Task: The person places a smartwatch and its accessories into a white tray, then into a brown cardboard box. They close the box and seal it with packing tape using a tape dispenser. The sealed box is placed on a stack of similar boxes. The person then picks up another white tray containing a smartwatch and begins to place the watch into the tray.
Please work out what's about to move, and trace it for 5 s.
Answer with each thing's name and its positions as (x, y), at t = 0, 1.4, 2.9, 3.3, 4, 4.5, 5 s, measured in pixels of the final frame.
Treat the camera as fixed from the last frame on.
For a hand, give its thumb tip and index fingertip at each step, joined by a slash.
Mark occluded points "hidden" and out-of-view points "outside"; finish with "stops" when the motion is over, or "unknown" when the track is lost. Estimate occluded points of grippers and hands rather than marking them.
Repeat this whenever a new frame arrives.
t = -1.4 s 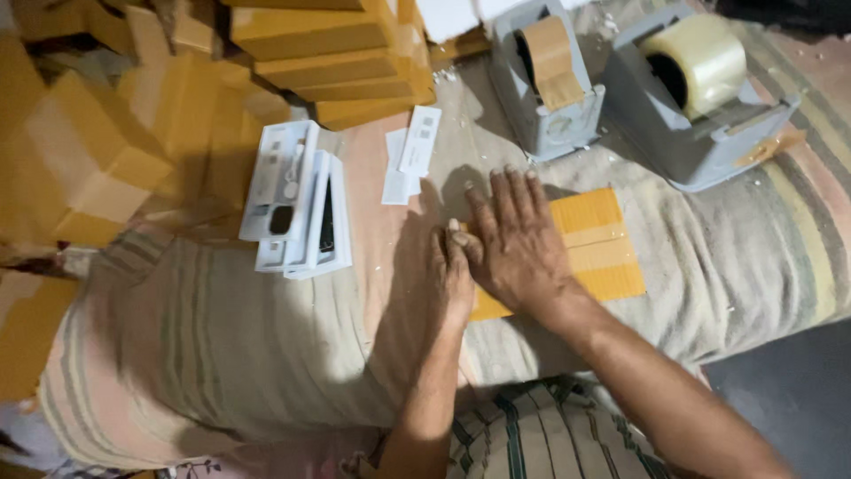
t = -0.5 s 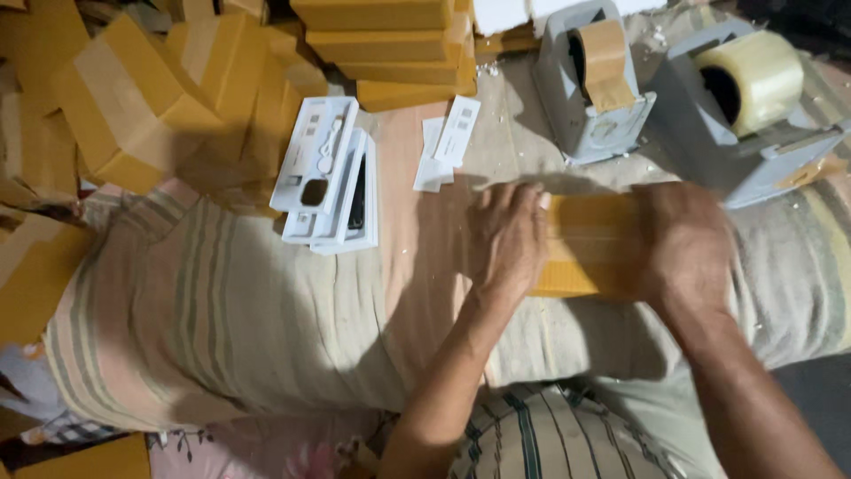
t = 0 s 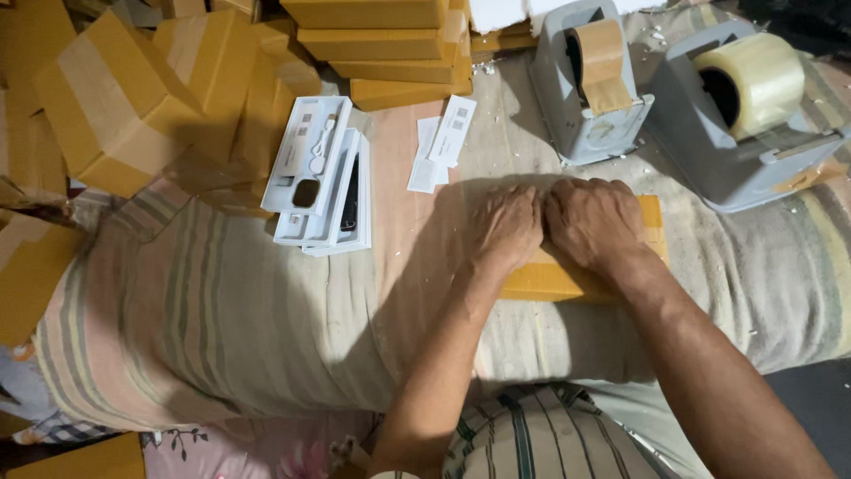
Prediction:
taped brown cardboard box: (582, 247) (566, 248) (566, 252) (570, 251) (575, 249) (576, 246) (569, 249)
left hand: (535, 196)/(531, 194) (525, 308)/(484, 220) (466, 297)/(446, 238) (475, 300)/(454, 238) (455, 298)/(440, 243) (467, 273)/(455, 236) (504, 245)/(480, 222)
right hand: (550, 204)/(563, 205) (608, 317)/(641, 203) (481, 272)/(504, 185) (489, 213)/(518, 195) (467, 271)/(499, 190) (513, 218)/(532, 195) (628, 275)/(671, 229)

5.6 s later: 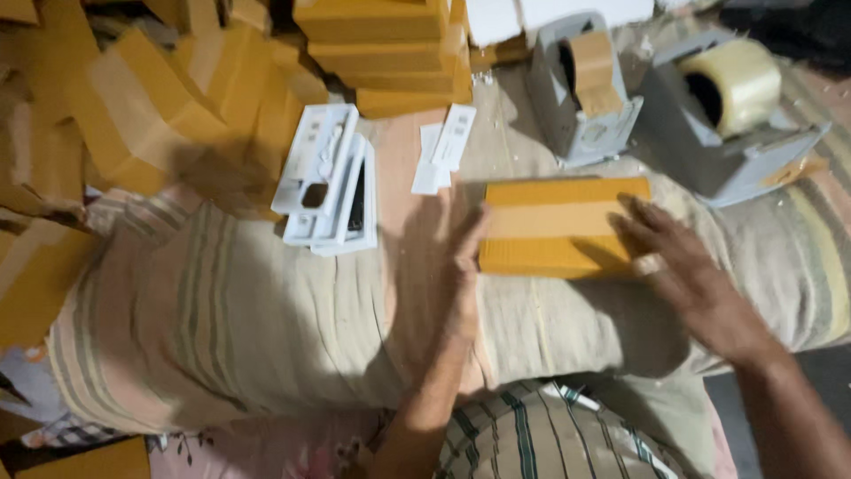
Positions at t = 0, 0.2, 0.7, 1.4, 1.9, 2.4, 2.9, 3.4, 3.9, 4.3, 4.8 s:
left hand: (462, 262)/(483, 210) (456, 270)/(471, 218) (455, 281)/(453, 232) (598, 185)/(576, 186) (556, 196)/(532, 196) (587, 190)/(572, 193) (528, 195)/(527, 186) (527, 233)/(509, 187) (538, 297)/(524, 207) (532, 241)/(500, 196) (509, 180)/(499, 200)
right hand: (655, 255)/(635, 208) (584, 258)/(617, 199) (478, 216)/(500, 165) (608, 208)/(613, 182) (616, 207)/(619, 173) (594, 210)/(602, 187) (539, 193)/(549, 190) (580, 226)/(597, 175) (552, 288)/(557, 193) (562, 255)/(590, 184) (534, 203)/(552, 193)

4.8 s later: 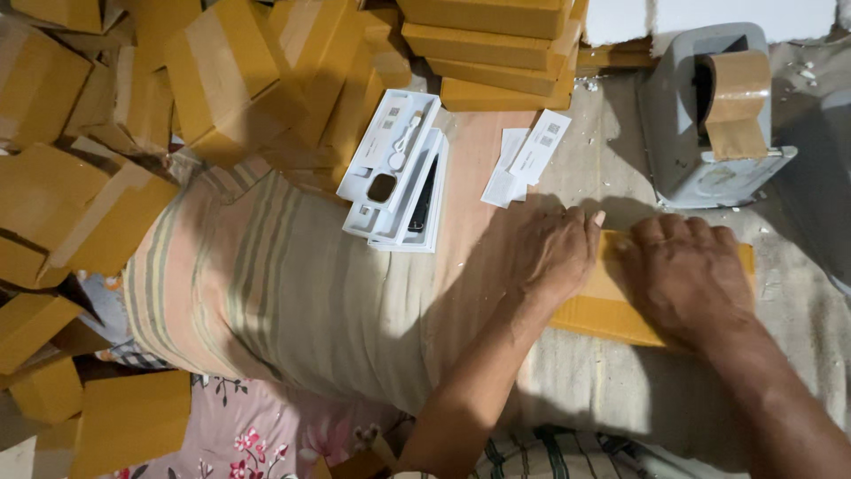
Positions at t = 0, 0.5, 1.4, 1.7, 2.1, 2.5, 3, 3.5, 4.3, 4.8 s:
taped brown cardboard box: (645, 286) (643, 294) (649, 298) (646, 303) (644, 300) (650, 310) (631, 331) outside outside outside
taped brown cardboard box: (239, 80) (239, 80) (212, 66) (251, 31) (279, 20) (287, 44) stops
left hand: (598, 214)/(579, 231) (591, 215)/(573, 225) (293, 82)/(187, 76) (308, 88)/(243, 53) (295, 85)/(244, 31) (514, 341)/(504, 220) (544, 400)/(564, 304) (220, 56)/outside (243, 47)/outside (206, 26)/outside
right hand: (623, 248)/(645, 237) (688, 386)/(695, 263) (662, 371)/(713, 296) (650, 375)/(709, 304) (654, 371)/(709, 298) (677, 385)/(722, 290) (707, 360)/(759, 275) (681, 349)/(698, 285) (665, 336)/(687, 289) (666, 344)/(690, 298)

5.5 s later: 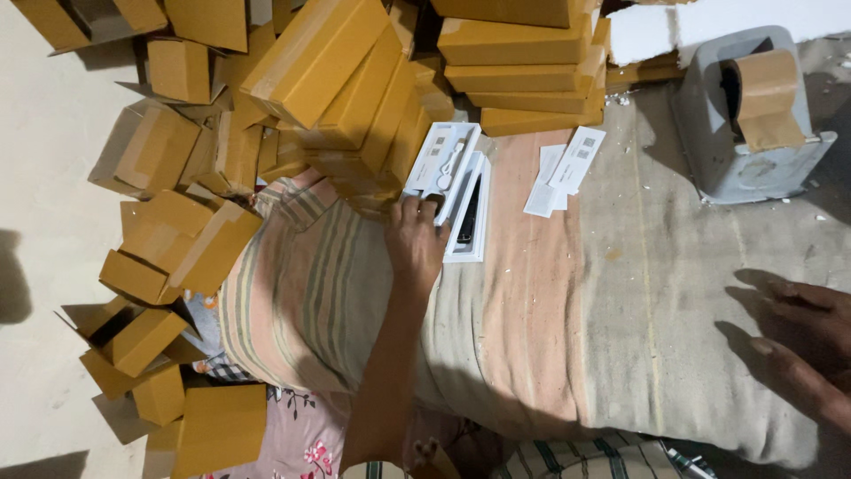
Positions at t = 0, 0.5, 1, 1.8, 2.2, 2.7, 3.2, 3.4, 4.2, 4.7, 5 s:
white smartwatch tray: (443, 170) (505, 191) (734, 325) (746, 238) (567, 211) (590, 246) (543, 233) (535, 275) (662, 264) (655, 249) (654, 249)
smartwatch body: (433, 204) (487, 246) (652, 327) (642, 260) (653, 254) (653, 254) (653, 254) (649, 248) (788, 256) (780, 244) (780, 244)
long black ribbed watch strap: hidden hidden hidden (764, 294) (736, 291) (731, 291) (772, 294) (790, 295) outside outside outside
white charging cable: (451, 166) (525, 188) (757, 329) (742, 279) (735, 258) (737, 263) (774, 272) (789, 276) outside outside outside
white smartwatch manual: (431, 158) (497, 173) (741, 300) (739, 274) (738, 263) (739, 263) (775, 274) (775, 274) outside outside outside
left hand: (443, 225)/(434, 209) (491, 272)/(490, 269) (639, 358)/(639, 332) (672, 297)/(663, 205) (533, 212)/(586, 231) (555, 238)/(565, 240) (511, 215)/(530, 206) (552, 226)/(570, 226) (694, 292)/(699, 240) (683, 330)/(674, 270) (684, 328)/(639, 245)
right hand: (738, 343)/(750, 298) (753, 349)/(785, 290) (839, 368)/(831, 310) outside (793, 280)/(794, 236) (732, 302)/(766, 249) (687, 296)/(698, 241) (635, 277)/(629, 247) (801, 282)/(816, 234) (842, 320)/outside outside

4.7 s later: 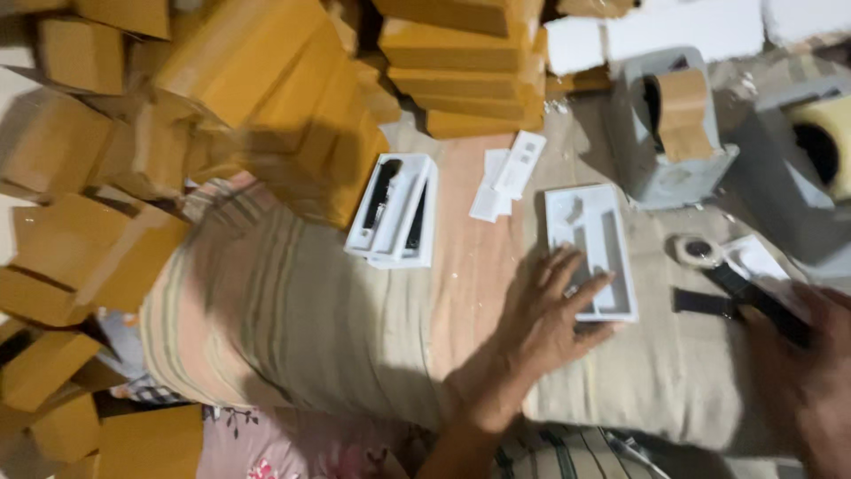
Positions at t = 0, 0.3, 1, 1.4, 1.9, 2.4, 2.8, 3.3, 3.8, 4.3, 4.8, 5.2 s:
smartwatch body: (697, 250) (697, 250) (697, 250) (697, 250) (697, 250) (697, 250) (697, 250) (697, 250) (697, 250) (693, 248) (673, 242) (677, 239)
white charging cable: (796, 293) (768, 279) stops
white smartwatch manual: (758, 263) (774, 284) stops
bunch of white paper leaflets: (507, 176) (507, 176) (507, 176) (509, 165) (509, 167) (509, 166) (467, 188) stops
left hand: (615, 331)/(606, 274) (615, 329)/(575, 251) (513, 259)/(502, 237) (513, 187)/(489, 180) (512, 188)/(486, 184) (514, 185)/(489, 176) (462, 195)/(449, 185) (583, 304)/(549, 258) (598, 330)/(565, 270) (591, 328)/(568, 314) (596, 335)/(566, 313) (597, 333)/(573, 310)
right hand: (745, 316)/(788, 304) (790, 328)/(848, 291) (684, 340)/(682, 331) (683, 341)/(682, 329) (681, 340)/(681, 325) (680, 343)/(682, 325) (682, 346)/(682, 328) (673, 343)/(676, 315) (681, 344)/(678, 318) (679, 271)/(693, 227) (727, 226)/(662, 229) (788, 233)/(665, 223)

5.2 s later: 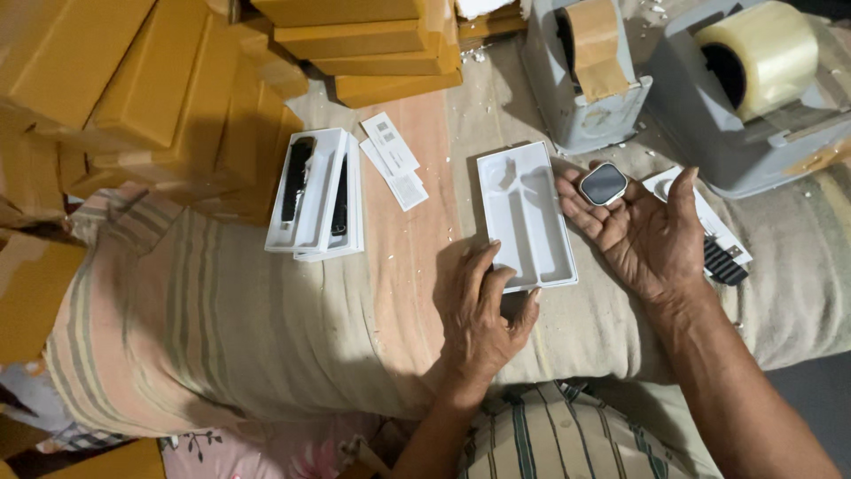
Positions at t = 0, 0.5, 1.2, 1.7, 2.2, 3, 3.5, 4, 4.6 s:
smartwatch body: (602, 184) (604, 189) (591, 199) (546, 179) (534, 183) (551, 221) (573, 212) (571, 212) (580, 216)
left hand: (536, 293)/(510, 274) (539, 292)/(513, 272) (513, 260)/(506, 229) (494, 173)/(548, 167) (478, 181)/(537, 166) (531, 209)/(567, 203) (550, 200)/(575, 199) (547, 196)/(575, 195) (567, 211)/(580, 195)
right hand: (703, 163)/(589, 168) (703, 162)/(591, 169) (677, 162)/(571, 182) (622, 151)/(606, 161) (625, 245)/(613, 226) (598, 257)/(594, 245) (601, 256)/(596, 246) (603, 256)/(598, 248) (609, 255)/(598, 240)

